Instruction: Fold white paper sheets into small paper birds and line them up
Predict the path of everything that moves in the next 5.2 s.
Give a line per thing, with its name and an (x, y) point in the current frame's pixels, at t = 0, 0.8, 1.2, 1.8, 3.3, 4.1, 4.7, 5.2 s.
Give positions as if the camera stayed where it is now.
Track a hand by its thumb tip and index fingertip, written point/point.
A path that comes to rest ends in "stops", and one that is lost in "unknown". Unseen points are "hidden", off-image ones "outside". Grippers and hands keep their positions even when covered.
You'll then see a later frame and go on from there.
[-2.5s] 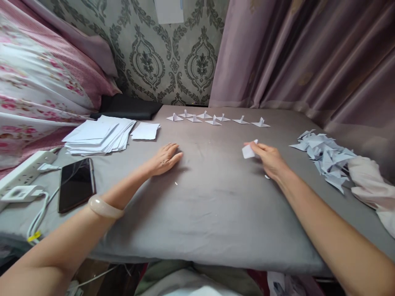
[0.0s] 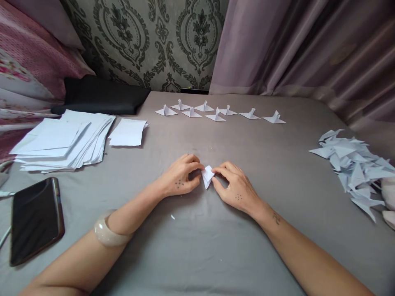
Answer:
white folded paper bird: (207, 176) (208, 175) (208, 174) (208, 172) (209, 172) (214, 165) (207, 173) (205, 175)
left hand: (198, 175)/(206, 171) (203, 171)/(204, 172) (203, 168)/(203, 171) (204, 169)/(201, 171) (202, 171)/(201, 171) (215, 173)/(208, 163) (199, 176)/(204, 176) (203, 183)/(202, 174)
right hand: (215, 178)/(211, 172) (216, 175)/(213, 175) (215, 171)/(214, 174) (215, 170)/(216, 175) (224, 176)/(214, 178) (217, 169)/(218, 167) (221, 170)/(212, 165) (215, 182)/(206, 174)

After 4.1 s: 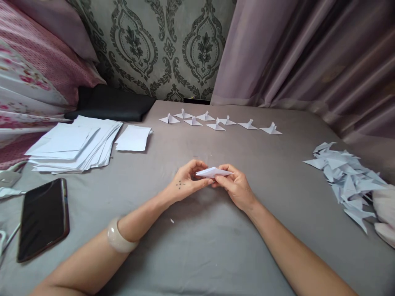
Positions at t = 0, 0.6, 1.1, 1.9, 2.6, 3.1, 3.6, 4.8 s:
white folded paper bird: (213, 172) (206, 179) (204, 181) (204, 182) (204, 182) (204, 182) (204, 182) (202, 186)
left hand: (213, 180)/(208, 169) (198, 182)/(204, 182) (202, 188)/(202, 180) (198, 181)/(197, 181) (199, 179)/(196, 183) (200, 181)/(204, 182) (193, 193)/(200, 189) (190, 181)/(201, 184)
right hand: (215, 175)/(216, 174) (219, 176)/(211, 171) (214, 188)/(206, 180) (211, 180)/(208, 182) (209, 179)/(210, 182) (210, 180)/(204, 179) (215, 188)/(207, 184) (179, 259)/(168, 261)

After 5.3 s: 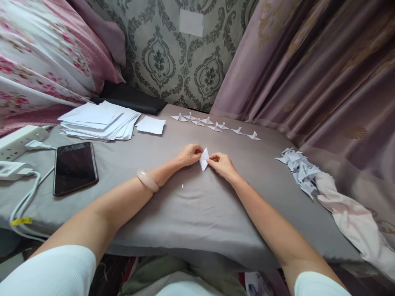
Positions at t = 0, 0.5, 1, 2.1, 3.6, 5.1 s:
white folded paper bird: (204, 160) (208, 142) (209, 143) (210, 147) (206, 148) (208, 153)
left hand: (199, 155)/(204, 155) (204, 135)/(204, 137) (207, 141)/(205, 140) (212, 147)/(210, 144) (210, 145)/(206, 147) (212, 150)/(206, 152)
right hand: (207, 160)/(209, 160) (213, 142)/(213, 143) (213, 143)/(212, 142) (211, 147)/(207, 145) (210, 146)/(209, 144) (210, 145)/(210, 147)

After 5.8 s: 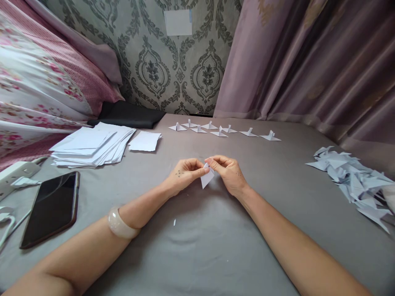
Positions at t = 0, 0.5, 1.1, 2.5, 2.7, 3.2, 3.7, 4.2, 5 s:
left hand: (211, 169)/(205, 173) (207, 164)/(204, 169) (205, 166)/(202, 171) (200, 174)/(202, 175) (200, 173)/(201, 175) (200, 171)/(199, 175) (201, 172)/(197, 176) (201, 173)/(197, 176) (186, 171)/(199, 178)
right hand: (208, 160)/(207, 163) (209, 158)/(205, 163) (204, 168)/(206, 169) (210, 177)/(208, 180) (210, 173)/(209, 178) (210, 172)/(211, 177) (210, 172)/(215, 179) (210, 172)/(214, 178) (216, 177)/(206, 181)

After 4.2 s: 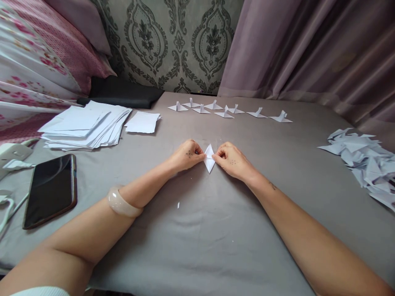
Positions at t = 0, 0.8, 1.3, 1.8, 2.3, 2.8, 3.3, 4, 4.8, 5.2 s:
white folded paper bird: (209, 159) (209, 159) (210, 159) (209, 159) (211, 158) (213, 137) (203, 137) (210, 153) stops
left hand: (205, 156)/(201, 159) (189, 155)/(203, 162) (196, 160)/(210, 161) (194, 162)/(202, 166) (206, 157)/(204, 158) (212, 149)/(206, 136) (209, 142)/(207, 143) (206, 156)/(205, 159) (206, 154)/(201, 159) (207, 155)/(200, 159)
right hand: (215, 156)/(219, 162) (222, 161)/(210, 165) (224, 162)/(211, 166) (226, 162)/(215, 166) (214, 156)/(214, 152) (216, 142)/(219, 143) (215, 147)/(218, 140) (217, 154)/(212, 158) (213, 155)/(216, 162) (213, 155)/(218, 162)

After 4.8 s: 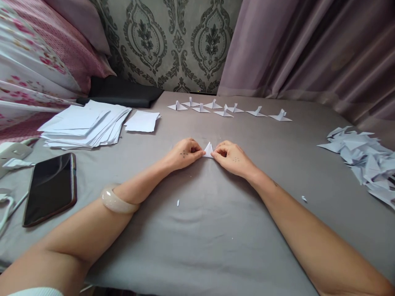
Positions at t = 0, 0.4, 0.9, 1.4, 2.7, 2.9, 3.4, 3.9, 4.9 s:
white folded paper bird: (209, 151) (208, 151) (208, 152) (208, 152) (208, 152) (208, 152) (206, 158) (207, 157) (231, 159)
left hand: (205, 153)/(200, 157) (206, 153)/(199, 158) (207, 153)/(198, 158) (205, 154)/(200, 153) (191, 150)/(200, 152) (193, 151)/(201, 152) (197, 157)/(200, 156) (203, 159)/(206, 157) (233, 159)/(223, 161)
right hand: (212, 153)/(216, 161) (212, 153)/(217, 160) (212, 154)/(218, 161) (213, 154)/(218, 159) (225, 152)/(219, 152) (217, 152)/(218, 152) (210, 160)/(213, 153) (210, 160)/(210, 162) (238, 158)/(236, 157)

